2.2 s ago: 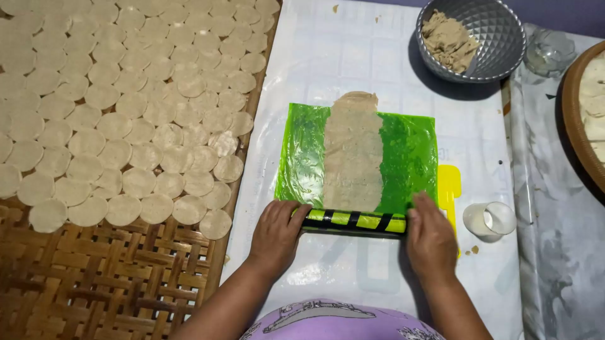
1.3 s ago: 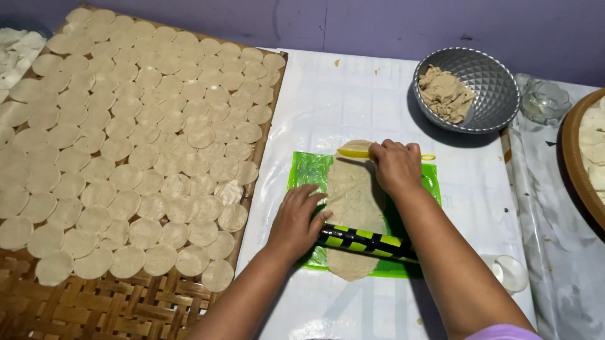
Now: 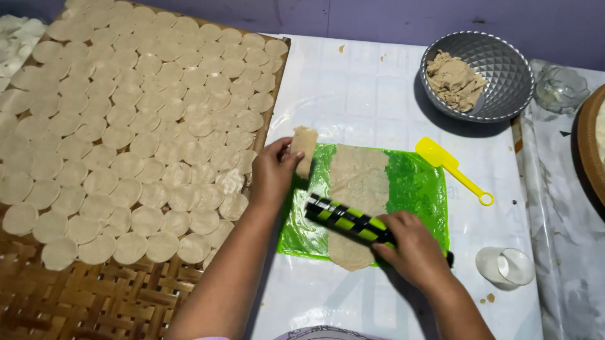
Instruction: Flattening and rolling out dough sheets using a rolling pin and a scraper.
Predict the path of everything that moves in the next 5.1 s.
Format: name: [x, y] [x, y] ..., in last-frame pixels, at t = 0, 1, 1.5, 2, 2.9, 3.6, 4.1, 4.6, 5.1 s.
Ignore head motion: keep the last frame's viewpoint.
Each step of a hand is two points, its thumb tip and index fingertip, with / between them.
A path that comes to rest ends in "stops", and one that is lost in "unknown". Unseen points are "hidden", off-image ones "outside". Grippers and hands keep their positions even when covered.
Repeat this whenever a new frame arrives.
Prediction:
green and black striped rolling pin: [376, 231] [376, 223] [357, 208] [353, 186] [346, 141] [341, 208] [338, 256] [336, 315] [343, 290]
left hand: [301, 154]/[293, 141] [279, 215]/[275, 194] [309, 187]/[298, 167] [310, 145]/[299, 125] [312, 104]/[298, 83] [319, 162]/[302, 132] [309, 229]/[300, 198] [308, 303]/[302, 267] [325, 220]/[321, 192]
right hand: [376, 249]/[378, 220] [373, 240]/[379, 209] [351, 196]/[359, 174] [356, 158]/[365, 138] [361, 114]/[370, 123] [360, 177]/[367, 154] [355, 247]/[367, 213] [376, 297]/[368, 267] [366, 260]/[368, 223]

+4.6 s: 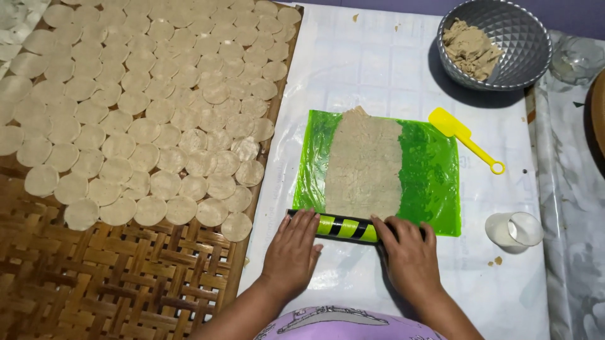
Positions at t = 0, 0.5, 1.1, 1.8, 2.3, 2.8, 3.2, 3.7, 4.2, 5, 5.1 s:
green and black striped rolling pin: [352, 229] [361, 195] [459, 210] [445, 223] stops
yellow plastic scraper: [462, 135] [462, 135] [462, 135] [443, 128] [372, 209] [356, 228] [393, 240] [425, 238] [421, 223] [493, 70] [485, 68]
small dough scrap: hidden hidden hidden hidden hidden hidden [352, 236] [362, 236] [336, 183] hidden hidden
left hand: [320, 246]/[315, 214] [337, 172]/[334, 148] [335, 253]/[337, 224] [333, 255]/[337, 230] [335, 256]/[340, 240] [339, 258]/[343, 244] [345, 253]/[343, 242] [363, 238]/[360, 233] [333, 186]/[331, 182] [425, 103]/[416, 85] [434, 87]/[414, 71]
right hand: [383, 245]/[376, 217] [374, 212]/[378, 176] [445, 250]/[482, 234] [458, 138]/[456, 132] [375, 218]/[381, 214] [362, 233]/[366, 230] [405, 242]/[404, 239] [431, 248]/[435, 246] [425, 231]/[431, 224] [496, 71]/[498, 69] [488, 70]/[492, 69]

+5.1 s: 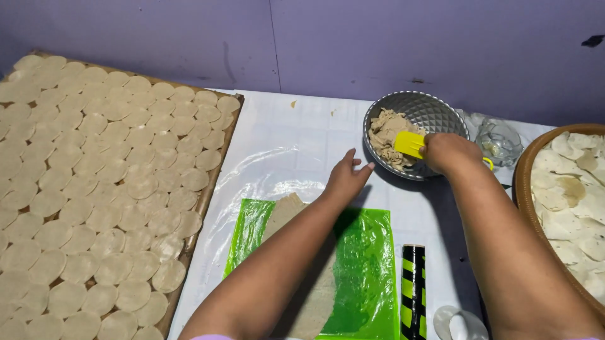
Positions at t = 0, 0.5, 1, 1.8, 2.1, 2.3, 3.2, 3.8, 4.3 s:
green and black striped rolling pin: [413, 297] [413, 297] [413, 297] [413, 297] [413, 297] [413, 297] [413, 297] [413, 297] [422, 279]
yellow plastic scraper: [419, 146] [395, 147] [391, 143] [388, 143] [376, 145] [379, 143] [358, 182] [376, 202] [376, 202]
gray faceted bowl of dough: [416, 135] [408, 138] [408, 132] [399, 135] [396, 134] [399, 129] stops
lump of dough: hidden hidden hidden hidden [360, 140] [350, 129] [246, 237] hidden hidden
left hand: [372, 166]/[352, 148] [376, 158]/[366, 140] [379, 155]/[365, 136] [371, 158]/[353, 133] [382, 158]/[343, 116] [361, 140]/[345, 116] [253, 232]/[247, 217] [249, 231]/[263, 205] [283, 226]/[268, 202]
right hand: [422, 149]/[428, 146] [397, 150]/[400, 145] [386, 139]/[390, 153] [385, 137]/[387, 153] [375, 145]/[382, 152] [379, 142]/[386, 148] [366, 188]/[359, 172] [395, 244]/[396, 224] [404, 318]/[428, 292]

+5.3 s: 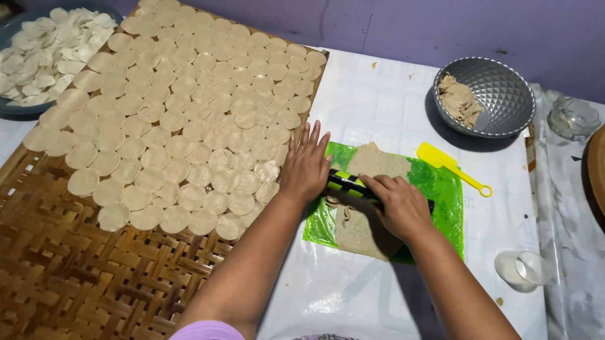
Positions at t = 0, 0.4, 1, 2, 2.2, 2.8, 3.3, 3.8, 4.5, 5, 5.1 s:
green and black striped rolling pin: [371, 190] [357, 215] [356, 201] [359, 211] [357, 208] [353, 230] [359, 221] [357, 216] [355, 225] [349, 249] [347, 256]
left hand: [329, 155]/[326, 130] [320, 178]/[316, 153] [323, 153]/[316, 131] [320, 179]/[314, 157] [320, 155]/[310, 134] [312, 205]/[306, 178] [318, 184]/[312, 162] [315, 170]/[310, 145] [318, 176]/[307, 152] [310, 219]/[308, 189] [310, 228]/[307, 198]
right hand: [376, 209]/[364, 175] [345, 211]/[359, 183] [357, 167]/[368, 148] [358, 193]/[372, 171] [377, 166]/[386, 151] [368, 216]/[382, 195] [371, 194]/[378, 174] [368, 174]/[378, 155] [376, 182]/[386, 165] [368, 220]/[376, 197] [364, 233]/[372, 208]

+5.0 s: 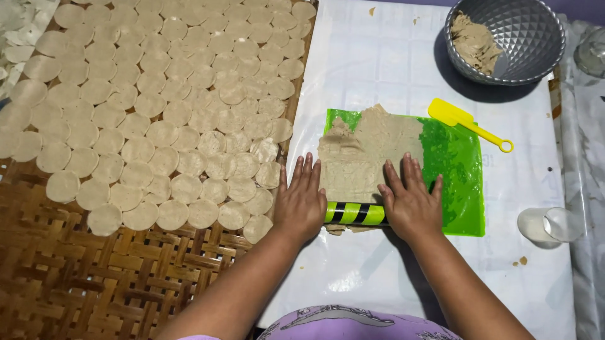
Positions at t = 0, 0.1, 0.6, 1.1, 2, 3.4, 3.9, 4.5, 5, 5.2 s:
green and black striped rolling pin: [357, 213] [356, 222] [355, 228] [351, 166] [359, 128] [368, 113] [367, 111] [365, 120] [369, 98] [372, 97]
left hand: [321, 191]/[315, 160] [321, 201]/[315, 170] [323, 243]/[318, 210] [330, 158]/[318, 130] [329, 136]/[322, 111] [329, 110]/[326, 85] [342, 99]/[334, 81] [340, 119]/[332, 95] [344, 65]/[332, 51] [333, 56]/[326, 38]
right hand: [382, 187]/[389, 162] [379, 201]/[386, 173] [386, 245]/[386, 214] [370, 163]/[391, 138] [363, 147]/[385, 122] [369, 144]/[375, 121] [379, 105]/[388, 91] [370, 127]/[389, 105] [365, 101]/[379, 92] [369, 122]/[378, 102]

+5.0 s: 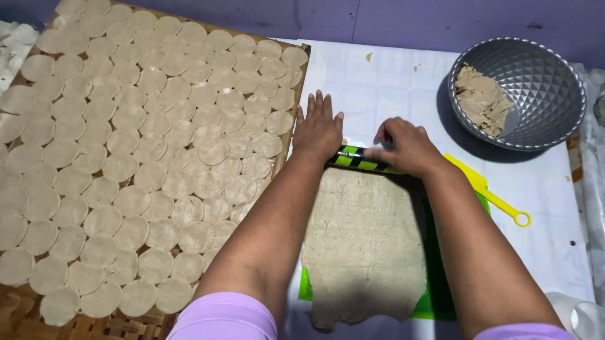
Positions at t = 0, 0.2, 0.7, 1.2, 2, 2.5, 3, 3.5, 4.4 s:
green and black striped rolling pin: [369, 160] [372, 166] [362, 270] [367, 312] outside [411, 328] stops
yellow plastic scraper: [481, 186] [481, 186] [481, 186] [481, 186] [481, 186] [480, 186] [373, 319] [359, 327] [489, 240]
small dough scrap: hidden hidden hidden hidden hidden outside outside outside [307, 299]
left hand: [340, 113]/[326, 94] [326, 108]/[318, 85] [325, 182]/[306, 147] [319, 248]/[313, 212] outside/[322, 339] outside outside outside [293, 314]/[305, 298]
right hand: [364, 155]/[380, 142] [369, 179]/[379, 156] [361, 249]/[373, 222] [369, 257]/[379, 224] [401, 302]/[407, 270] [488, 209]/[494, 191] outside/[387, 336] outside [475, 264]/[483, 250]

